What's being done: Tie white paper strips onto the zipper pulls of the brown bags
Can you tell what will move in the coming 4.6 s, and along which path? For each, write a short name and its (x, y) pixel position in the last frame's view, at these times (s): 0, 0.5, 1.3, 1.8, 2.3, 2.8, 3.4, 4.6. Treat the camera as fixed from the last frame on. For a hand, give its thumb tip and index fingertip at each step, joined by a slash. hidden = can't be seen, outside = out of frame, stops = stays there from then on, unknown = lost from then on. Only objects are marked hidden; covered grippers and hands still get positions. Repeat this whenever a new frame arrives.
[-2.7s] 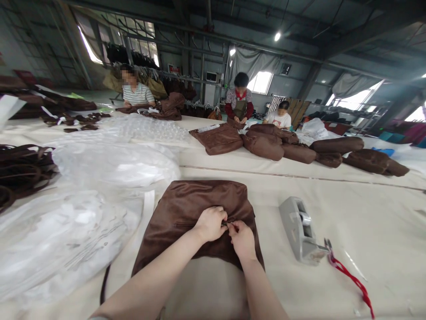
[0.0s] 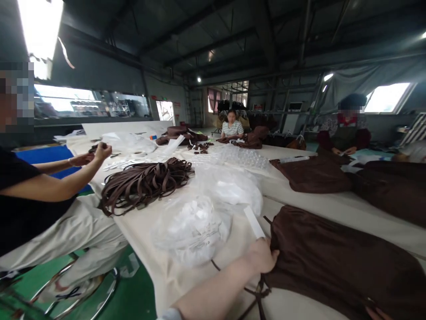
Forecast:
white paper strip: (255, 225) (259, 251) outside outside outside outside outside outside
left hand: (278, 251)/(272, 246) (245, 218)/(248, 208) outside (239, 284)/(228, 297) (253, 317)/outside outside outside (269, 312)/outside

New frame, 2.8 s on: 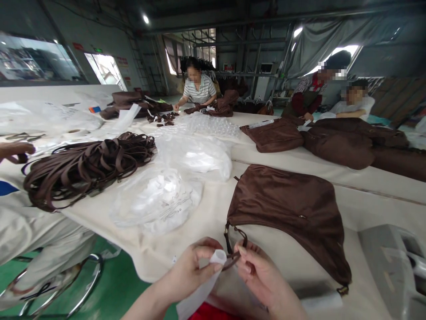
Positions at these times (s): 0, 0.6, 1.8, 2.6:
white paper strip: (201, 286) (192, 301) (203, 287) (223, 280)
left hand: (223, 264)/(222, 274) (217, 277)/(205, 284) (230, 247)/(220, 261) (234, 239)/(230, 247)
right hand: (239, 250)/(236, 249) (233, 248)/(229, 247) (240, 235)/(233, 230) (246, 237)/(239, 226)

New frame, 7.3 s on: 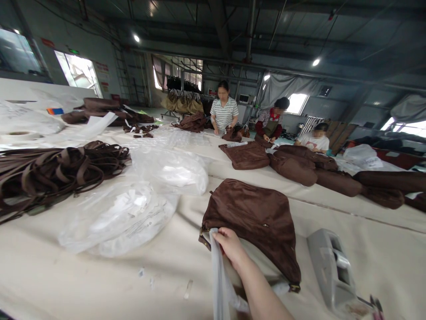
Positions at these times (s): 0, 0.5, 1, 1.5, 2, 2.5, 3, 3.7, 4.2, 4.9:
brown shoulder bag: (252, 213) (252, 213) (252, 213) (252, 213) (252, 213) (252, 213) (252, 213) (261, 214) stops
white paper strip: (219, 277) (210, 283) (211, 291) (195, 282) (187, 284) (192, 287) (205, 245) (224, 239) (214, 238) (206, 237)
right hand: (212, 234)/(216, 240) (208, 241)/(212, 248) (207, 243)/(211, 250) (203, 243)/(207, 251) (207, 242)/(205, 249) (210, 238)/(207, 244) (207, 237)/(207, 248) (235, 231)/(233, 247) (217, 233)/(218, 249) (362, 280)/(358, 284)

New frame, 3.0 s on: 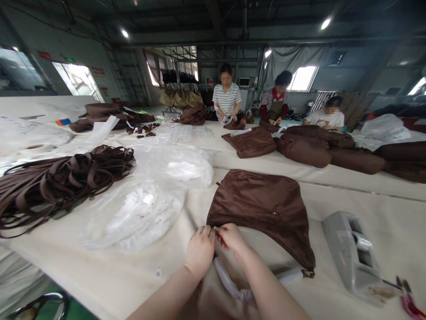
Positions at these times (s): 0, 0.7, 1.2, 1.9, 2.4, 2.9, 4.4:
white paper strip: (215, 236) (232, 229) (222, 229) (216, 228) (215, 229) (217, 229) (194, 283)
piece of clear tape: hidden hidden hidden (381, 274) (390, 282) outside hidden
left hand: (212, 237)/(214, 236) (226, 231)/(231, 229) (222, 231)/(221, 237) (214, 233)/(214, 233) (215, 235)/(216, 235) (216, 232)/(216, 241) (217, 242)/(215, 246)
right hand: (216, 228)/(217, 238) (243, 221)/(243, 236) (225, 223)/(227, 238) (386, 262)/(382, 267) (408, 297)/(402, 295) (400, 317)/outside (216, 242)/(216, 245)

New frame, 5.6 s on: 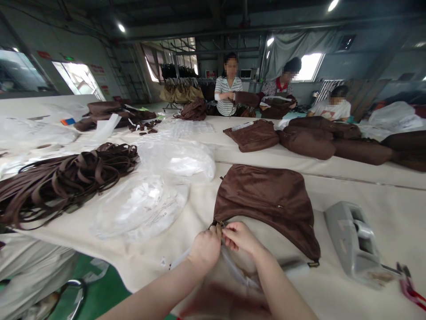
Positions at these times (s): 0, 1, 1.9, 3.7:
white paper strip: (181, 259) (219, 234) (203, 274) hidden
left hand: (214, 237)/(219, 231) (214, 228)/(215, 230) (220, 238)/(215, 241) unknown

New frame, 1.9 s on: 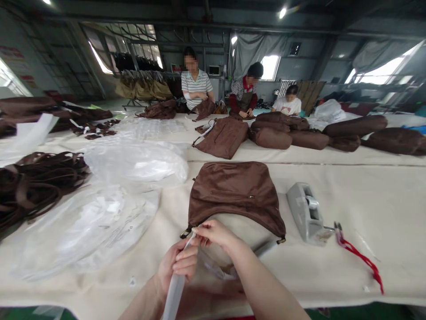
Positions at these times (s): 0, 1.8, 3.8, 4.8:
brown shoulder bag: (234, 191) hidden (212, 191) (209, 208)

